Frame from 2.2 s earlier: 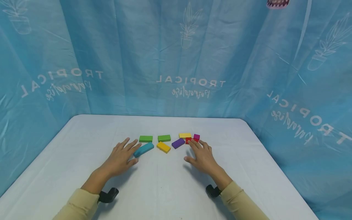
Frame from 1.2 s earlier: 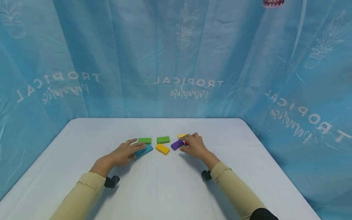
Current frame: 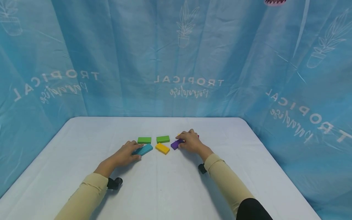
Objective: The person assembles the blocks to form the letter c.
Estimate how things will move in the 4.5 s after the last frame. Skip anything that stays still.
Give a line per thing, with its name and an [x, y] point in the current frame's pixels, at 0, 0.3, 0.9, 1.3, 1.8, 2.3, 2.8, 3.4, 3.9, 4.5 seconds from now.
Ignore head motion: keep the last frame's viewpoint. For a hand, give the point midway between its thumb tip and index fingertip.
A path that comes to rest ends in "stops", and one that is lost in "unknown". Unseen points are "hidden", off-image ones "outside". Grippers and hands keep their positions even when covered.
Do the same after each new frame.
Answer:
teal long block: [143, 150] [143, 151] [143, 151] [143, 152] [144, 156] [145, 162] [145, 165] [145, 170] [147, 177] [148, 178]
purple rectangular block: [177, 144] [177, 144] [177, 144] [177, 144] [178, 145] [179, 142] [180, 141] [181, 142] [182, 149] [182, 162]
left hand: [140, 151] [139, 151] [139, 152] [138, 152] [140, 158] [142, 161] [143, 160] [143, 166] [146, 174] [146, 176]
right hand: [173, 142] [173, 142] [175, 143] [176, 143] [176, 143] [177, 142] [178, 140] [179, 142] [180, 148] [180, 162]

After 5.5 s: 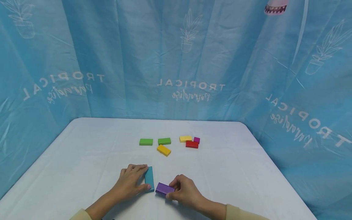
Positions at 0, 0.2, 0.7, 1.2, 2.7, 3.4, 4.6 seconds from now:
purple rectangular block: [165, 190] [163, 194] [160, 197] [159, 200] [156, 201] stops
right hand: [165, 191] [163, 195] [162, 197] [161, 201] [158, 202] [158, 202] [166, 146]

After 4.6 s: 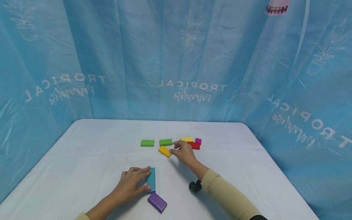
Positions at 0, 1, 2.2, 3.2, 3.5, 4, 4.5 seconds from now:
yellow rectangular block: [166, 152] [165, 151] [166, 151] [160, 157] [159, 160] stops
right hand: [167, 147] [165, 150] [165, 152] [160, 155] [158, 157] [157, 158] [155, 158]

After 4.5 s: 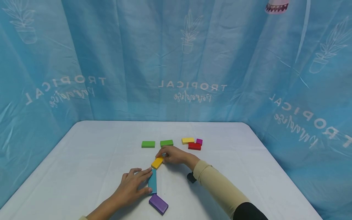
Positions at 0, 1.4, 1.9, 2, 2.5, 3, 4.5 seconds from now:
left hand: [150, 180] [150, 179] [153, 170] stops
right hand: [156, 159] [155, 159] [156, 159] [156, 159] [156, 159] [158, 152] [183, 137]

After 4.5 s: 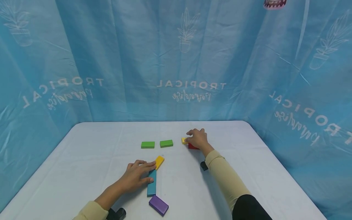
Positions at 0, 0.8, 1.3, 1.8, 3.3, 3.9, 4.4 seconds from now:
green rectangular block: [167, 144] [167, 144] [166, 143] [167, 144] [170, 151] [169, 155] [170, 155]
right hand: [182, 137] [167, 141] [165, 142] [166, 143] [170, 149] [169, 152] [169, 153]

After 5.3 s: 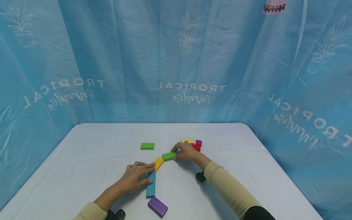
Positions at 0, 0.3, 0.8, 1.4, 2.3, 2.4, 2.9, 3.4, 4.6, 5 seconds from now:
left hand: [151, 173] [151, 173] [152, 173] [158, 164] stops
right hand: [169, 155] [169, 155] [169, 155] [169, 155] [169, 155] [169, 155] [169, 155] [169, 155] [149, 143] [147, 145]

